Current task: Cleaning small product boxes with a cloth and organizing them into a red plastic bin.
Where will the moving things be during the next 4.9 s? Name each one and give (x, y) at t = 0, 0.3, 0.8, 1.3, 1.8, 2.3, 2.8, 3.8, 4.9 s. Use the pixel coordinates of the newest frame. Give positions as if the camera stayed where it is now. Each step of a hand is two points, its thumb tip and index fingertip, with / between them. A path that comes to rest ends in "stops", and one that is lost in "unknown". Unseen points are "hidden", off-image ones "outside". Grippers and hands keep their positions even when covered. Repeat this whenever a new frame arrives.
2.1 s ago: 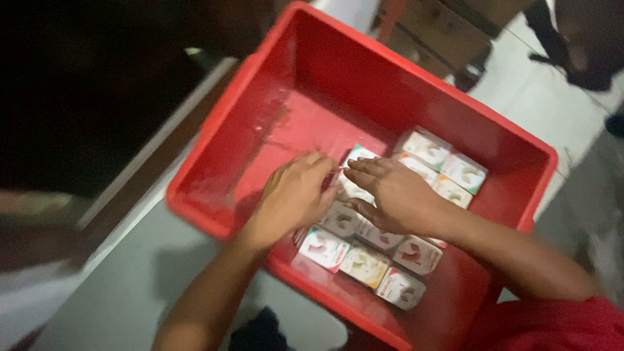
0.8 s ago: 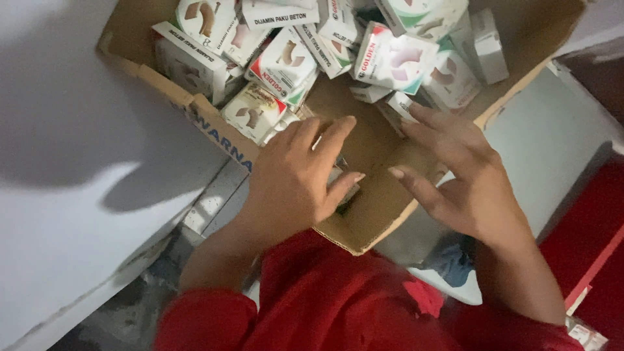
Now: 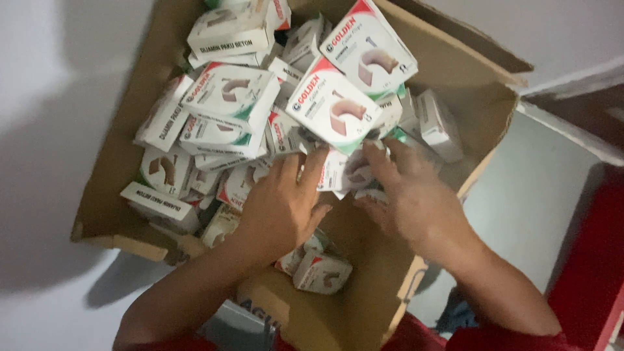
small white Golden cable clip box: (345, 172) (343, 167) (395, 241) outside (513, 310) (483, 283) (481, 285) (487, 286) (480, 280)
dark blue cloth: (458, 315) (458, 315) (458, 315) (458, 315) (458, 315) (494, 296) (462, 278) (467, 276) (474, 278)
left hand: (328, 209)/(324, 146) (317, 196)/(321, 146) (363, 267)/(356, 214) outside (476, 314)/(484, 266) (456, 292)/(472, 252) (452, 293)/(476, 260) (453, 289)/(482, 264) (451, 288)/(474, 252)
right hand: (360, 203)/(369, 145) (359, 193)/(363, 141) (397, 267)/(416, 231) outside/(591, 344) (502, 328)/(527, 300) (512, 303)/(538, 287) (469, 313)/(482, 286) (462, 297)/(471, 279) (465, 294)/(469, 276)

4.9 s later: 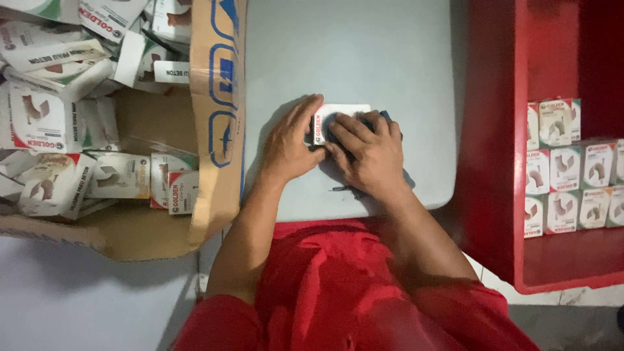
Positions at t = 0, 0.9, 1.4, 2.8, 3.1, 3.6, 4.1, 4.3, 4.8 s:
dark blue cloth: (361, 135) (388, 139) (381, 134) (393, 139) (393, 141) (368, 130) (378, 159) (376, 161) (366, 138)
right hand: (331, 145)/(330, 125) (325, 137)/(328, 111) (346, 130)/(349, 106) (339, 155)/(335, 133) (343, 132)/(347, 111) (362, 132)/(368, 108) (331, 165)/(327, 138) (333, 156)/(331, 133) (334, 152)/(326, 132)

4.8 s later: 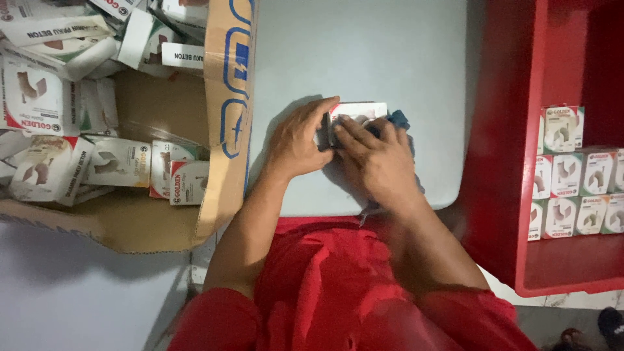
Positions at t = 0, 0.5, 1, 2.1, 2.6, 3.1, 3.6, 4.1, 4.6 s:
small white Golden cable clip box: (358, 121) (349, 129) (345, 131) (358, 124) (356, 124) (357, 123) (356, 121) (353, 131) (358, 124)
dark blue cloth: (390, 135) (383, 128) (376, 131) (377, 131) (370, 137) (372, 138) (370, 140) (368, 144) (379, 140)
left hand: (333, 151)/(337, 100) (348, 137)/(336, 110) (336, 135)/(338, 119) (345, 136)/(338, 125) (345, 138)/(340, 132) (346, 134)/(339, 132) (343, 134)/(337, 128) (344, 131)/(336, 117) (348, 154)/(346, 102)
right hand: (343, 148)/(336, 127) (365, 137)/(371, 113) (344, 147)/(349, 119) (376, 128)/(381, 105) (374, 131)/(378, 107) (372, 130)/(376, 108) (367, 129)/(372, 105) (365, 132)/(368, 108) (371, 145)/(373, 124)

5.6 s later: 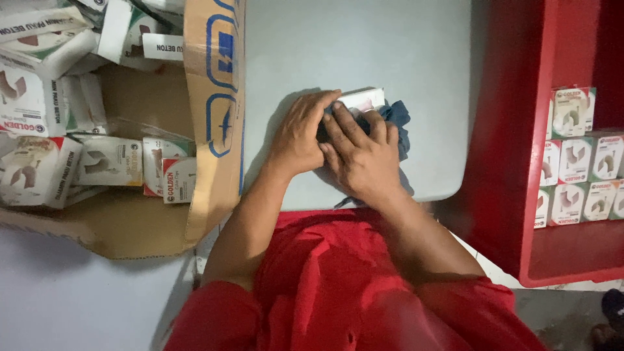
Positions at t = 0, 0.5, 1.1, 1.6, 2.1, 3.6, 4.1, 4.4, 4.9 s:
small white Golden cable clip box: (356, 110) (354, 114) (355, 115) (357, 117) (359, 114) (353, 128) (347, 121) (346, 114) (341, 122)
dark blue cloth: (382, 125) (386, 122) (395, 121) (385, 130) (391, 133) (365, 156) (359, 141) (344, 137) (350, 141)
left hand: (328, 140)/(338, 92) (332, 143)/(341, 95) (338, 141)/(341, 92) (335, 149)/(343, 102) (329, 152)/(341, 101) (345, 146)/(346, 131) (337, 138)/(336, 119) (328, 130)/(333, 116) (330, 138)/(330, 116)
right hand: (325, 144)/(326, 115) (341, 133)/(352, 101) (366, 122)/(378, 94) (346, 160)/(343, 133) (318, 164)/(328, 120) (375, 136)/(382, 104) (367, 130)/(372, 98) (342, 145)/(342, 117) (352, 143)/(353, 115)

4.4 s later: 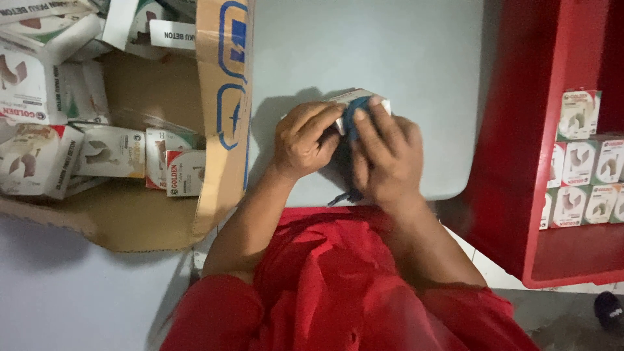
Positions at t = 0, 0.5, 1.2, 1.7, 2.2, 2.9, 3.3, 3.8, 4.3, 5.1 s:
small white Golden cable clip box: (359, 108) (355, 116) (344, 118) (359, 113) (364, 113) (370, 108) (361, 106) (358, 101) (357, 104) (368, 109)
dark blue cloth: (357, 132) (362, 136) (365, 142) (366, 144) (370, 148) (363, 140) (368, 141) (365, 143) (365, 154) (340, 140)
left hand: (339, 124)/(346, 110) (342, 132)/(344, 110) (347, 128)/(344, 109) (345, 125)/(344, 101) (346, 126)/(349, 99) (344, 121)/(351, 91) (343, 116)/(345, 84) (341, 111)/(338, 82) (346, 114)/(336, 86) (336, 119)/(339, 93)
right hand: (353, 140)/(355, 111) (364, 138)/(367, 109) (374, 121)/(378, 97) (377, 124)/(385, 100) (387, 124)/(393, 103) (360, 126)/(365, 101) (375, 121)/(386, 95) (369, 117)/(377, 90) (371, 124)/(379, 97) (338, 132)/(340, 103)

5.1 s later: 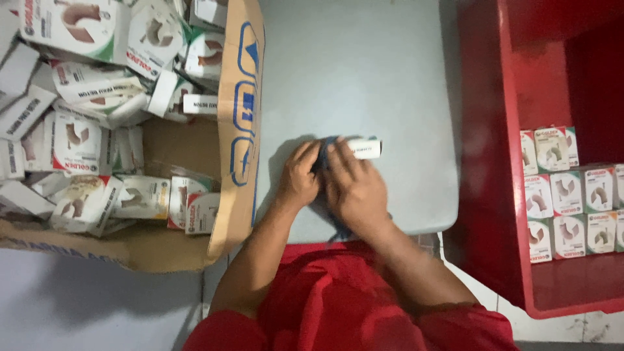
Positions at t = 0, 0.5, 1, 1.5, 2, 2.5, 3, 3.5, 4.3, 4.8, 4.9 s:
small white Golden cable clip box: (353, 150) (351, 152) (353, 149) (360, 132) (359, 147) (365, 145) (351, 148) (351, 142) (351, 145) (348, 136) (345, 135)
dark blue cloth: (330, 175) (352, 186) (353, 192) (348, 183) (354, 185) (342, 189) (346, 191) (344, 188) (351, 185) (346, 183) (343, 186)
left hand: (327, 160)/(328, 139) (335, 160)/(337, 137) (349, 161)/(348, 139) (343, 161)/(341, 145) (346, 162)/(349, 142) (344, 160)/(345, 141) (344, 161)/(348, 157) (344, 160)/(345, 161) (342, 159)/(342, 159) (336, 148)/(334, 141) (331, 143)/(332, 135)
right hand: (328, 169)/(327, 146) (361, 165)/(365, 142) (366, 163)/(369, 143) (362, 159)/(363, 139) (376, 148)/(374, 128) (350, 171)/(346, 151) (360, 155)/(361, 139) (354, 162)/(352, 145) (373, 153)/(371, 135) (362, 150)/(357, 139) (356, 153)/(350, 141)

